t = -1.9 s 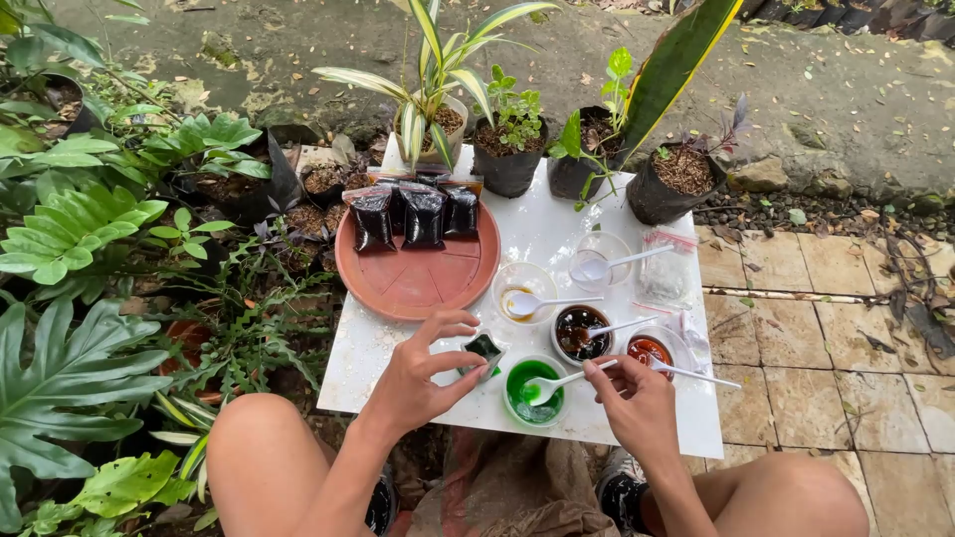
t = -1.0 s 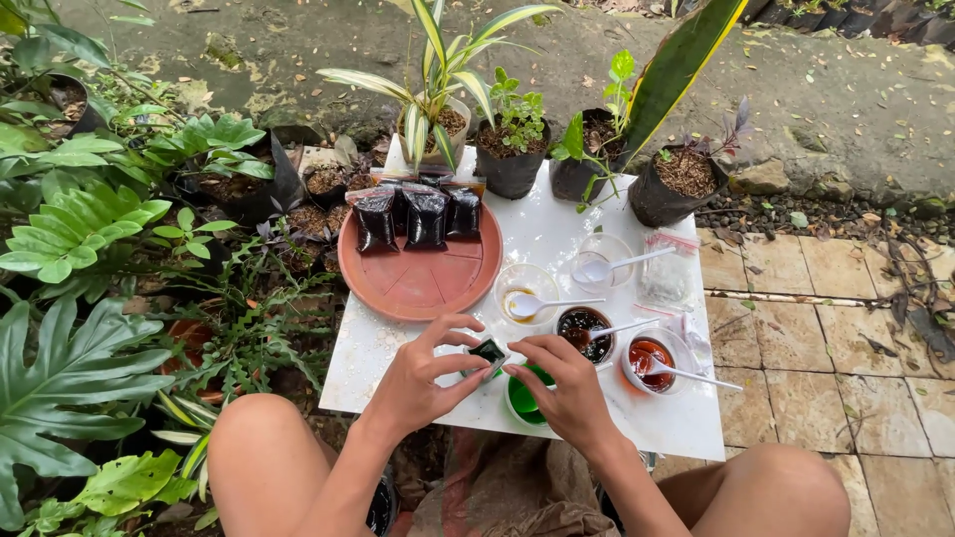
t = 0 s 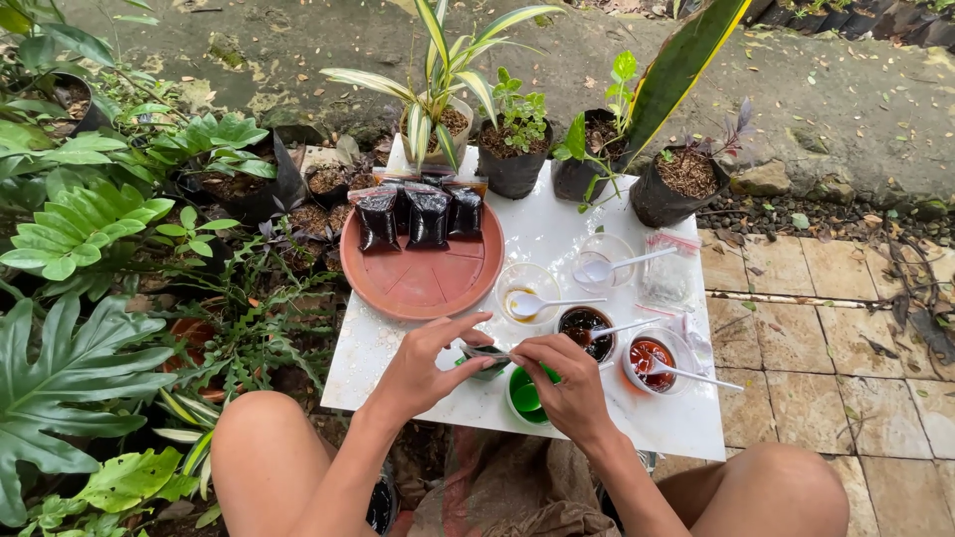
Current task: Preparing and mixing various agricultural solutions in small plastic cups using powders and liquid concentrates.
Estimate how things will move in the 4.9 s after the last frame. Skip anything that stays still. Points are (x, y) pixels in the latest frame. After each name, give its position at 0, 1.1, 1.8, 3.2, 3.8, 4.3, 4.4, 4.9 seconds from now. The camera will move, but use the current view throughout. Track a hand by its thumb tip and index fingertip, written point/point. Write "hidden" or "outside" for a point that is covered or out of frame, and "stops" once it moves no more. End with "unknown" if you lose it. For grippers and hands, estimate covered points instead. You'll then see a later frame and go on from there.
left hand: (492, 363)/(492, 312) (488, 359)/(493, 320) (477, 356)/(486, 329) (476, 352)/(483, 330) (480, 356)/(487, 334) stops
right hand: (519, 358)/(514, 355) (509, 359)/(504, 351) (508, 355)/(505, 356) (513, 353)/(509, 356) (502, 357)/(499, 356) (501, 359)/(500, 358) stops

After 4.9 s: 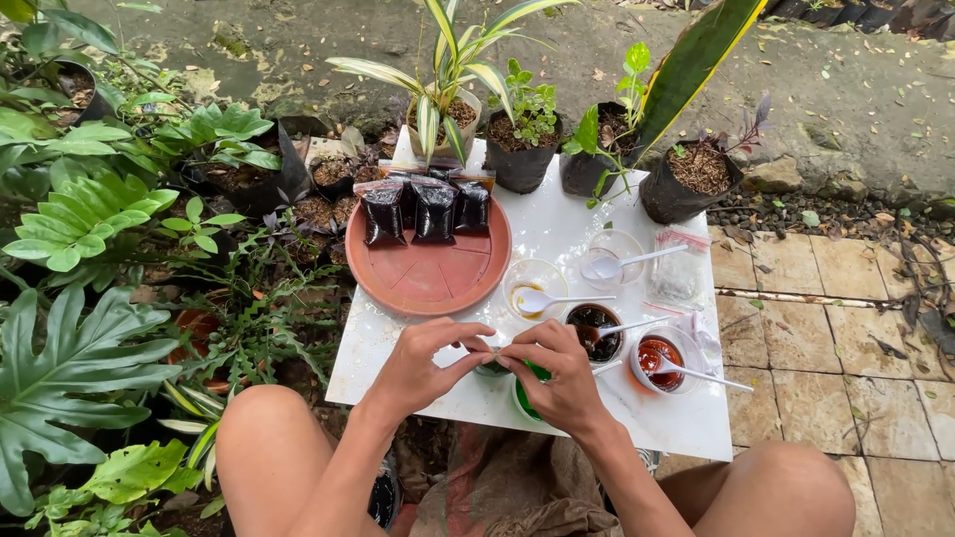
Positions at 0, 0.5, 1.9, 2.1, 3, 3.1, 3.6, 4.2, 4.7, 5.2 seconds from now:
small zip bag of dark green liquid: (491, 365) (491, 365) (492, 366) (491, 366) (491, 365) (490, 365) (493, 363) (496, 362) (468, 338) (483, 248)
left hand: (489, 357)/(499, 331) (490, 358)/(501, 325) (487, 358)/(496, 322) (487, 358)/(496, 325) (491, 359)/(493, 322) (490, 360)/(494, 320) (488, 357)/(491, 318) (496, 359)/(501, 325) (468, 334)/(463, 294) (483, 238)/(487, 204)
right hand: (501, 355)/(499, 358) (501, 354)/(498, 359) (502, 355)/(500, 360) (501, 355)/(499, 360) (499, 358)/(498, 355) (500, 360)/(497, 355) (507, 360)/(506, 354) (519, 357)/(516, 350) (612, 337)/(611, 323) (705, 318)/(695, 306)

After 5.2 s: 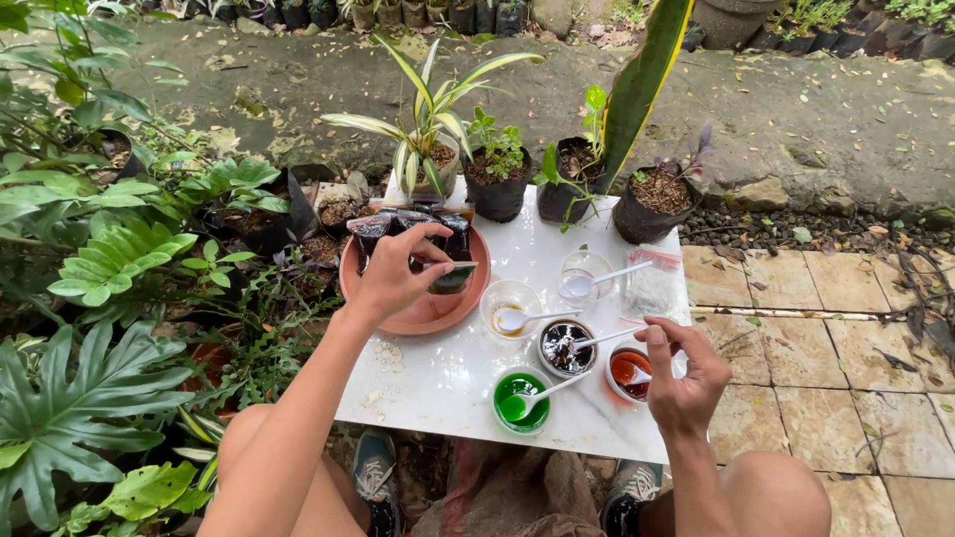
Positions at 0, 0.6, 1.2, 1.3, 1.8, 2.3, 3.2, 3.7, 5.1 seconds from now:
small zip bag of dark green liquid: (449, 276) (437, 255) stops
plastic cup of green liquid: (521, 401) (521, 401) (521, 401) (521, 401) (521, 401) (505, 403) (522, 303) (518, 243) (511, 255)
white plastic spoon with green stain: (548, 392) (548, 392) (548, 392) (548, 392) (548, 392) (516, 401) (531, 306) (528, 245) (535, 254)
left hand: (448, 267)/(450, 235) (436, 227)/(434, 203) (427, 229)/(429, 210) (425, 228)/(426, 209) (415, 264)/(400, 244) (352, 283)/(330, 261) (338, 269)/(311, 252) (339, 267)/(313, 251) (357, 270)/(337, 253)
right hand: (654, 331)/(647, 321) (648, 333)/(646, 318) (637, 330)/(637, 322) (631, 334)/(633, 322) (510, 446)/(510, 382) (499, 442)/(502, 374) (515, 340)/(532, 268) (509, 261)/(535, 215) (679, 298)/(694, 297)

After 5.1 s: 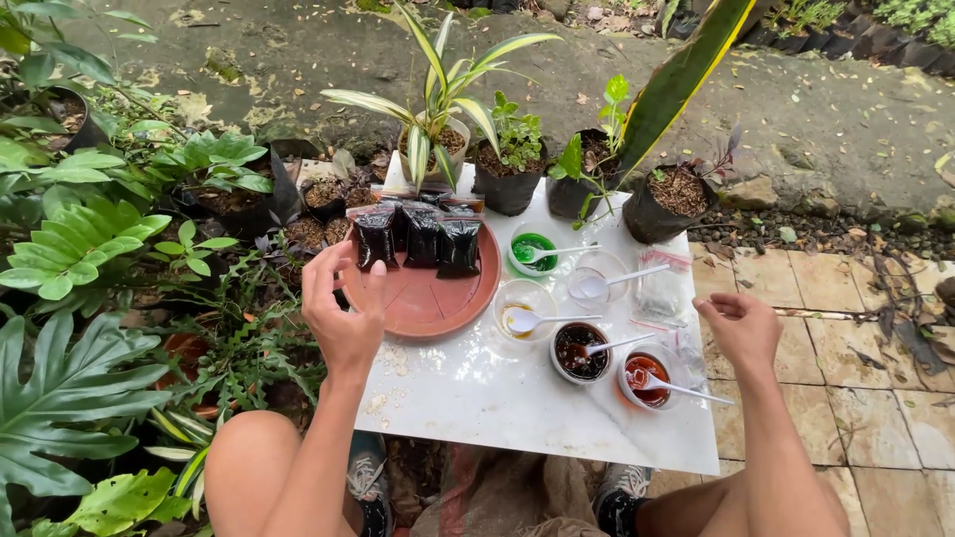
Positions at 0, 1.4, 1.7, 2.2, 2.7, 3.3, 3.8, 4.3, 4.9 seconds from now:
empty clear zip bag with red strip: hidden hidden (670, 285) (671, 287) (683, 280) (718, 273) (730, 272) (591, 369) (580, 362)
left hand: (378, 265)/(354, 245) (382, 271)/(353, 249) (382, 270)/(352, 249) (383, 272)/(357, 251) (381, 272)/(357, 252) (378, 271)/(353, 250) (448, 309)/(430, 281) (562, 417)/(528, 346) (550, 422)/(527, 345)
right hand: (695, 301)/(709, 300) (679, 300)/(700, 289) (686, 303)/(702, 279) (685, 284)/(694, 288) (701, 279)/(704, 278) (735, 270)/(734, 271) (748, 273)/(743, 274) (616, 377)/(611, 367) (607, 369)/(600, 365)

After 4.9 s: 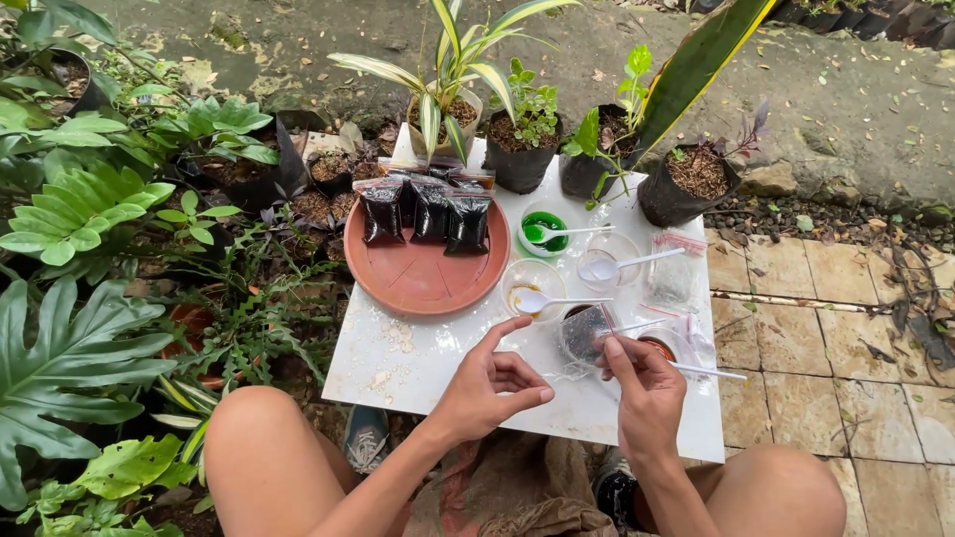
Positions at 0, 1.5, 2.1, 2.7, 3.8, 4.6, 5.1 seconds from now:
empty clear zip bag with red strip: (585, 337) (535, 386) (527, 361) (541, 396) (551, 451) (502, 368) (492, 354)
crumpled white tissue: (697, 334) hidden (700, 344) (736, 308) (554, 362) (601, 352) (519, 370)
left hand: (552, 394)/(532, 319) (530, 386)/(539, 337) (522, 355)/(524, 320) (534, 389)/(534, 317) (536, 442)/(537, 312) (504, 362)/(493, 303) (485, 343)/(488, 318)
right hand: (612, 345)/(605, 341) (652, 350)/(656, 329) (689, 344)/(703, 337) (742, 312)/(759, 307) (564, 372)/(558, 346) (601, 356)/(606, 333) (531, 388)/(521, 361)

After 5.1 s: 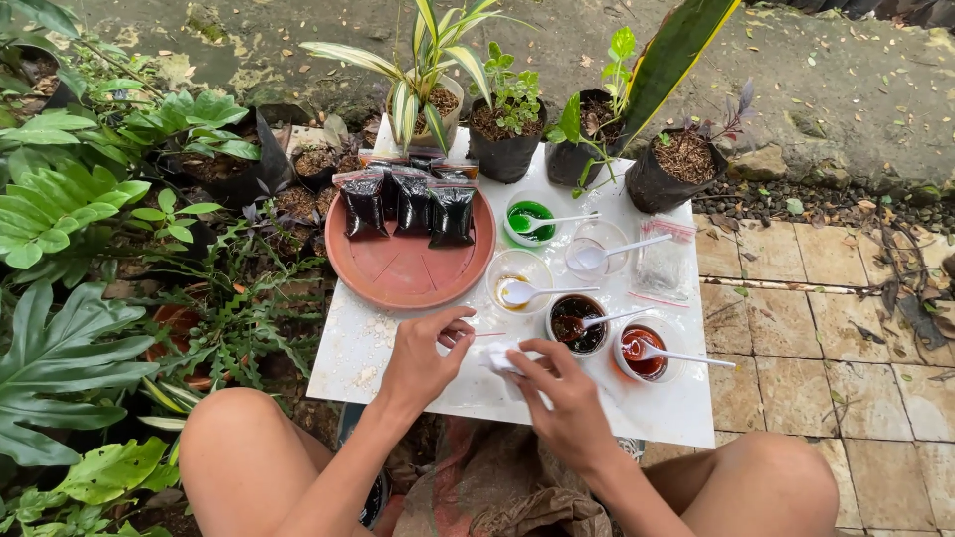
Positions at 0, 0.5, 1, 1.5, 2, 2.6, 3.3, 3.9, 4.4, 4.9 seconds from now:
empty clear zip bag with red strip: (480, 348) (478, 346) (479, 345) (488, 342) (466, 402) (451, 411) (445, 401) (451, 384) (462, 345) (475, 331)
crumpled white tissue: (507, 362) (459, 380) (503, 364) (507, 414) (529, 365) (489, 376) (459, 380) (511, 346) (728, 292) (679, 307)
left hand: (473, 336)/(476, 311) (471, 333)/(475, 310) (470, 332)/(475, 310) (477, 328)/(478, 300) (451, 399)/(479, 355) (436, 401)/(460, 339) (433, 394)/(455, 315) (432, 374)/(449, 310) (442, 338)/(447, 303) (455, 332)/(450, 295)
right hand: (520, 380)/(509, 354) (497, 388)/(463, 376) (517, 375)/(503, 355) (522, 418)/(504, 403) (538, 378)/(534, 357) (485, 384)/(483, 368) (456, 384)/(452, 365) (512, 364)/(514, 346) (734, 299)/(750, 286) (702, 293)/(716, 277)

